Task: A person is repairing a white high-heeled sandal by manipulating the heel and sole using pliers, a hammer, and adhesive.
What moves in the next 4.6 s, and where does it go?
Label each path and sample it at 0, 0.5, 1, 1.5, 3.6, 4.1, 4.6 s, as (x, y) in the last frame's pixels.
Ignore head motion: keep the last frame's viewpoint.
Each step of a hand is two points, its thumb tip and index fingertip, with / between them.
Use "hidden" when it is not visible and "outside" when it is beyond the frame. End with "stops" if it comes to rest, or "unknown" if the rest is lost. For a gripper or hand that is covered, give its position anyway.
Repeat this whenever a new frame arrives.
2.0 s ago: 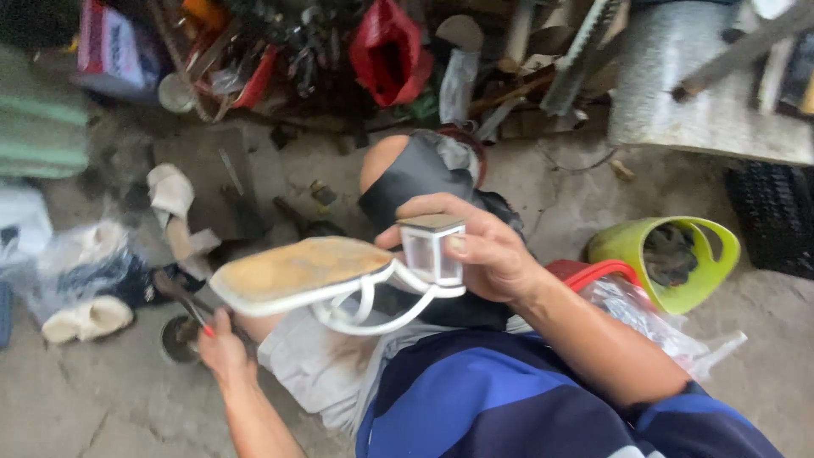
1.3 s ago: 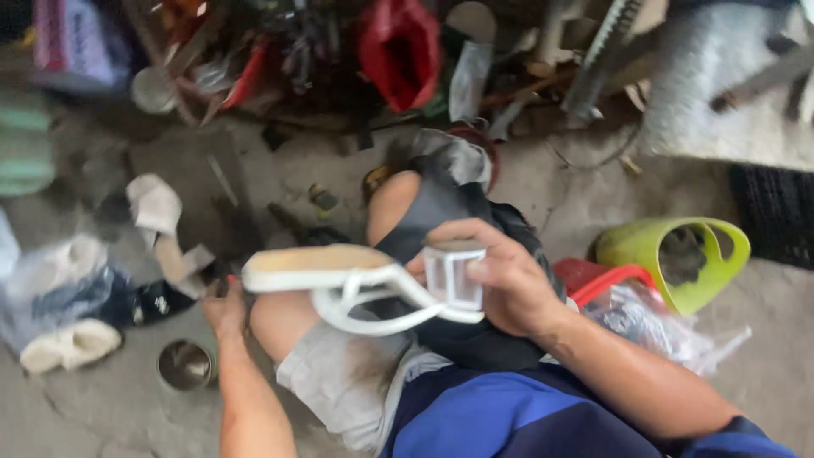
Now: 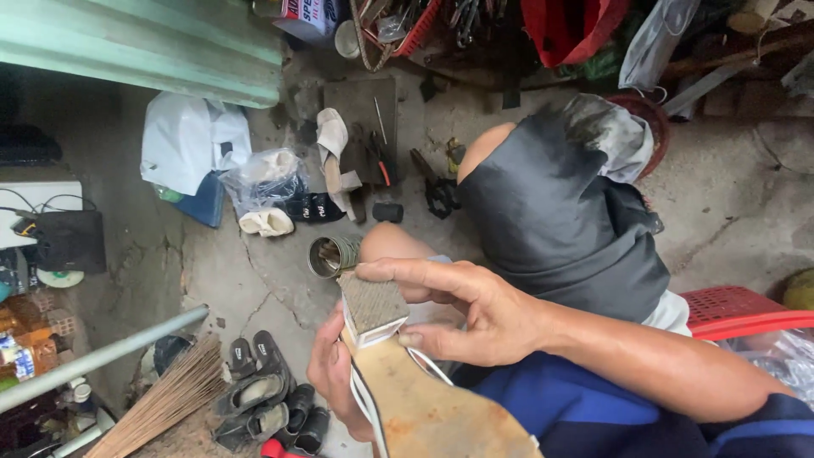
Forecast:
white sandal with clear block heel: (407, 388) (419, 385) (379, 396) (333, 379) (437, 202) outside (400, 203)
left hand: (383, 348)/(343, 351) (401, 352)/(365, 339) (449, 371)/(394, 340) (424, 420)/(377, 359) (444, 309)/(441, 275) (318, 226)/(311, 192) (355, 299)/(399, 306)
right hand: (406, 337)/(365, 269) (409, 331)/(387, 267) (408, 349)/(398, 319) (402, 366)/(413, 287) (604, 273)/(605, 217) outside (598, 330)/(533, 260)

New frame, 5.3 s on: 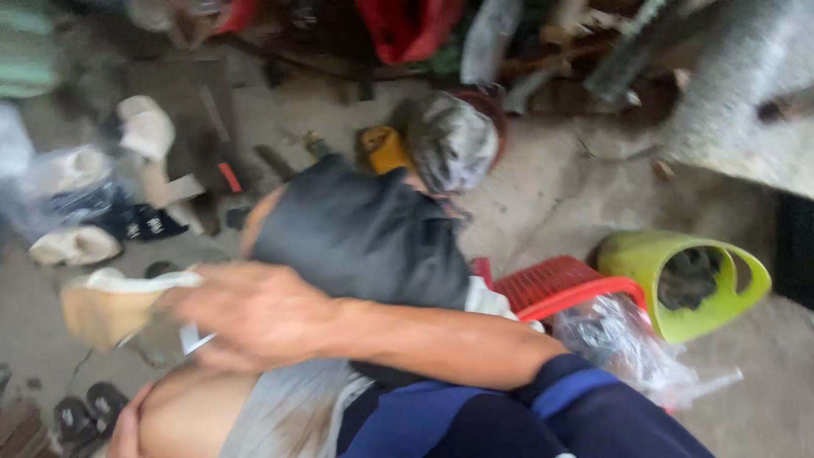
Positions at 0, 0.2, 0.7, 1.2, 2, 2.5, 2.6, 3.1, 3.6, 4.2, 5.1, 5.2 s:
white sandal with clear block heel: (142, 305) (160, 224) (282, 168) (311, 165) (220, 291) outside outside (346, 446) (336, 421) (323, 412) (322, 332) (322, 326)
black-handled pliers: (193, 167) (193, 167) (193, 167) (182, 159) (5, 310) outside outside (236, 451) (209, 428) (216, 416) (300, 298) (298, 298)
left hand: (174, 377)/(200, 365) (152, 352)/(166, 340) (233, 183)/(212, 173) (244, 181)/(220, 163) (85, 289)/(110, 307) (235, 449)/(241, 411) (245, 436)/(250, 406) (267, 414)/(276, 387) (260, 420)/(272, 370) (321, 379)/(259, 366) (344, 291)/(335, 299) (345, 285)/(337, 296)
right hand: (200, 346)/(169, 309) (273, 274)/(237, 226) (327, 214)/(330, 155) (344, 202)/(359, 145) (303, 268)/(295, 196) (330, 394)/(304, 354) (337, 396)/(308, 358) (355, 379)/(321, 345) (350, 351)/(316, 325) (324, 340)/(300, 318) (323, 261)/(322, 262) (324, 256)/(321, 257)

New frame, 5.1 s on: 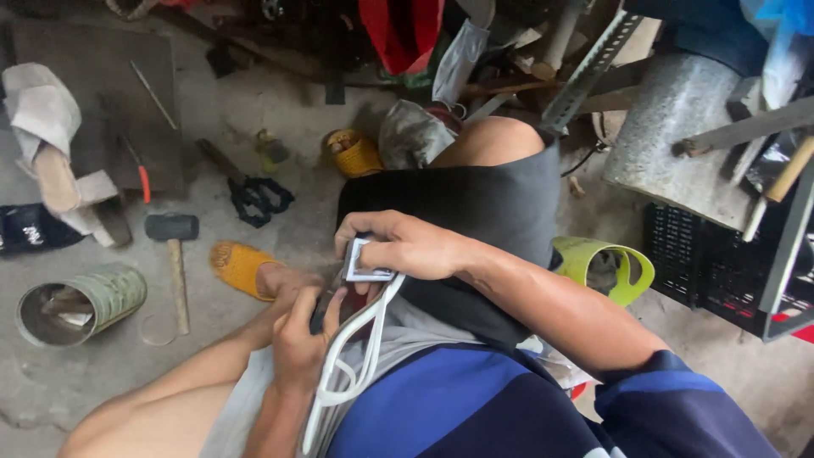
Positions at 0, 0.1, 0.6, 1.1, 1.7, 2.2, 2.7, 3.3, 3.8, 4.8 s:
white sandal with clear block heel: (354, 337) (352, 331) (370, 339) (371, 342) (354, 336) (339, 278) (351, 285) (363, 295) (365, 278) (456, 145)
black-handled pliers: (324, 303) (326, 304) (328, 299) (335, 306) (336, 293) (150, 439) (357, 345) (364, 343) (357, 316) (160, 218)
left hand: (341, 296)/(330, 305) (342, 289)/(332, 302) (296, 302)/(304, 262) (321, 302)/(318, 295) (319, 293)/(316, 281) (194, 408)/(147, 412) (356, 371)/(339, 363) (343, 365)/(337, 388) (376, 333)/(322, 356) (189, 223)/(183, 230)
right hand: (353, 261)/(344, 263) (353, 256)/(342, 258) (379, 268)/(343, 262) (381, 275)/(346, 268) (382, 280)/(346, 257) (424, 302)/(434, 229) (422, 314)/(426, 262) (433, 320)/(422, 268) (424, 292)/(410, 246) (504, 206)/(537, 174)

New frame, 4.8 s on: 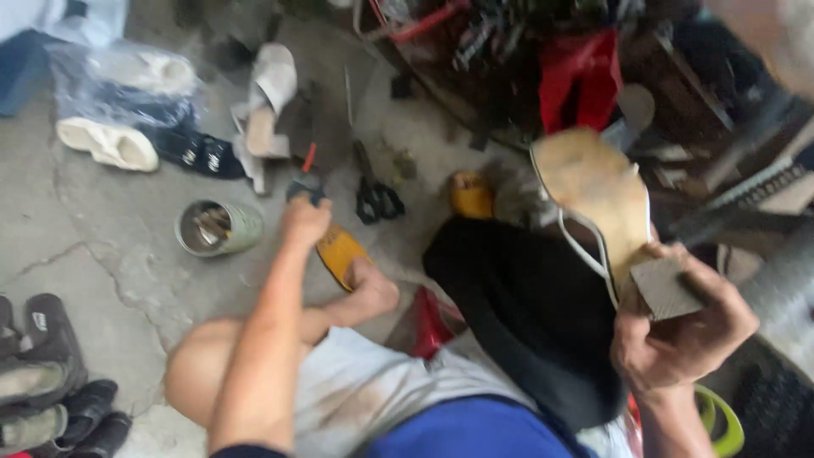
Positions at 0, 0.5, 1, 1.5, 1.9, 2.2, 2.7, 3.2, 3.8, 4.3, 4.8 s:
white sandal with clear block heel: (617, 223) (587, 195) (576, 209) (573, 254) (586, 261) (596, 259) (596, 258) (597, 255) (612, 247) (586, 231) (424, 333)
red-handled flat blade tool: (312, 149) (306, 146) (300, 144) (572, 337) (583, 384) (612, 356) (605, 338) (607, 334) (341, 188) (347, 188) (355, 188)
black-handled pliers: (307, 188) (319, 130) (331, 138) stops
left hand: (327, 201)/(317, 204) (329, 165)/(303, 137) (305, 130)/(311, 135) (526, 397)/(551, 369) (555, 422)/(584, 406) (566, 420)/(596, 399) (575, 401)/(599, 369) (574, 399)/(608, 373) (350, 206)/(343, 223) (358, 160)/(338, 147) (440, 354)/(450, 406)
right hand: (643, 292)/(695, 275) (617, 250)/(661, 231) (591, 284)/(664, 265) (588, 323)/(637, 305) (595, 324)/(648, 311) (606, 327)/(664, 315) (607, 323)/(659, 314) (603, 326)/(659, 314) (626, 310)/(675, 333) (601, 297)/(643, 311) (527, 374)/(519, 338)

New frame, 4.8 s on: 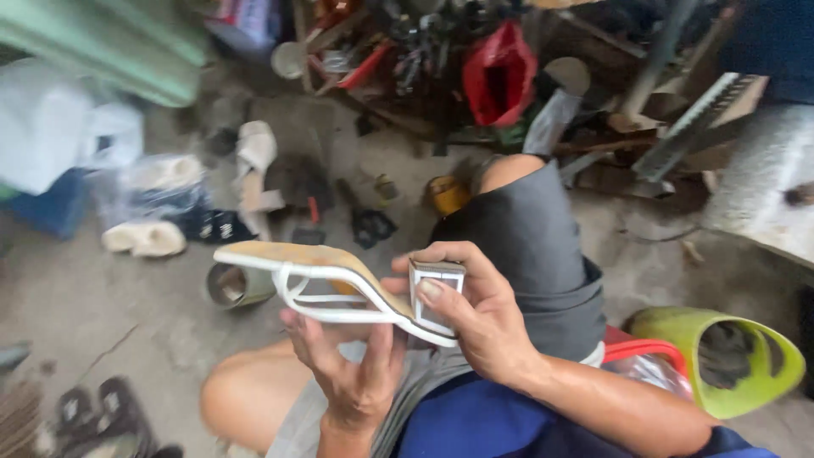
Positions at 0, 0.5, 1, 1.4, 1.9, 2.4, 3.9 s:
white sandal with clear block heel: (350, 282) (361, 398) (347, 389) (366, 386) (379, 417) (388, 411) (376, 383)
left hand: (397, 314)/(380, 335) (372, 408)/(338, 378) (389, 408)/(320, 360) (402, 413)/(357, 370) (313, 389)/(383, 315) (336, 363)/(403, 336) (395, 419)/(344, 353)
right hand: (428, 287)/(422, 264) (424, 416)/(368, 343) (417, 393)/(378, 341) (427, 355)/(401, 319) (401, 409)/(409, 363) (401, 411)/(406, 341) (438, 377)/(422, 327)

